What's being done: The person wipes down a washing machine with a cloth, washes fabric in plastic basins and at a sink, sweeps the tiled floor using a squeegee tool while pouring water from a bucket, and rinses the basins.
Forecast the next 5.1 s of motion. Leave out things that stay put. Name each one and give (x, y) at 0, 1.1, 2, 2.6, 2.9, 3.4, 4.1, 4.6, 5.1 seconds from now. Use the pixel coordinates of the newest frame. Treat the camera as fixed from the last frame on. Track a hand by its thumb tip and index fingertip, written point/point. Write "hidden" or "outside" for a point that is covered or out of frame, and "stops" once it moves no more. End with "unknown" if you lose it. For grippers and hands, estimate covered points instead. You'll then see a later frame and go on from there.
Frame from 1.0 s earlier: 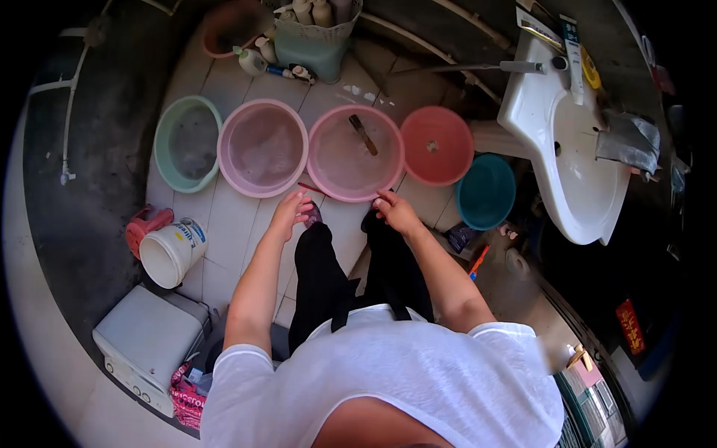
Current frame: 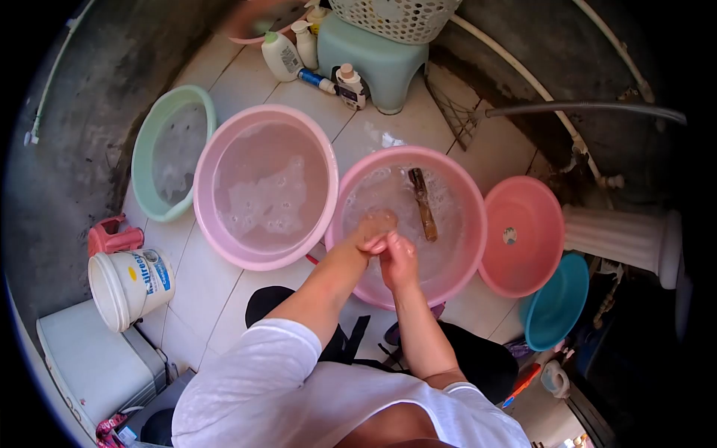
coral pink basin with sticker: (519, 236) (519, 236) (517, 232) (510, 173) stops
left hand: (384, 244)/(384, 236) (392, 193)/(398, 192) (378, 203)/(379, 206) (360, 203)/(367, 208) (368, 198)/(382, 204) (402, 200)/(405, 201) (511, 215)/(498, 217) (465, 239)/(466, 242) (441, 236)/(443, 239)
right hand: (387, 238)/(376, 246) (417, 178)/(416, 175) (502, 292)/(504, 275) (392, 202)/(392, 196) (370, 201)/(365, 205) (562, 171)/(581, 173) (582, 172)/(584, 170) (553, 169)/(548, 167) (573, 174)/(574, 170)

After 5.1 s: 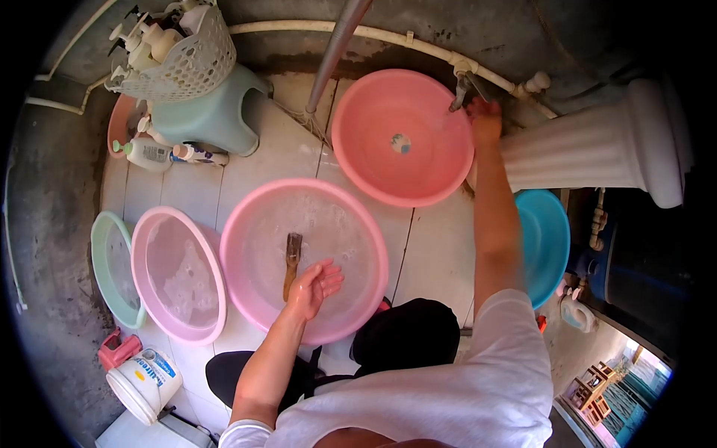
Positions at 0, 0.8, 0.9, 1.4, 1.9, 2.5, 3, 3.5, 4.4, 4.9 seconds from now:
coral pink basin with sticker: (402, 138) (402, 138) (402, 138) (411, 149) (400, 217) (326, 195) (301, 205) (250, 165) (386, 192) (425, 133)
left hand: (319, 266)/(331, 262) (306, 276)/(318, 274) (303, 273)/(316, 270) (290, 269)/(302, 266) (303, 256)/(306, 251) (285, 251)/(289, 238) (264, 320)/(275, 297) (194, 310)/(185, 280) (279, 315)/(264, 268) (174, 390)/(158, 362)
right hand: (475, 103)/(476, 97) (451, 108)/(467, 95) (449, 134)/(474, 117) (454, 201)/(452, 194) (465, 295)/(478, 267) (434, 355)/(459, 328) (424, 303)/(438, 276) (314, 243)/(315, 224) (421, 255)/(417, 248) (453, 266)/(446, 259)

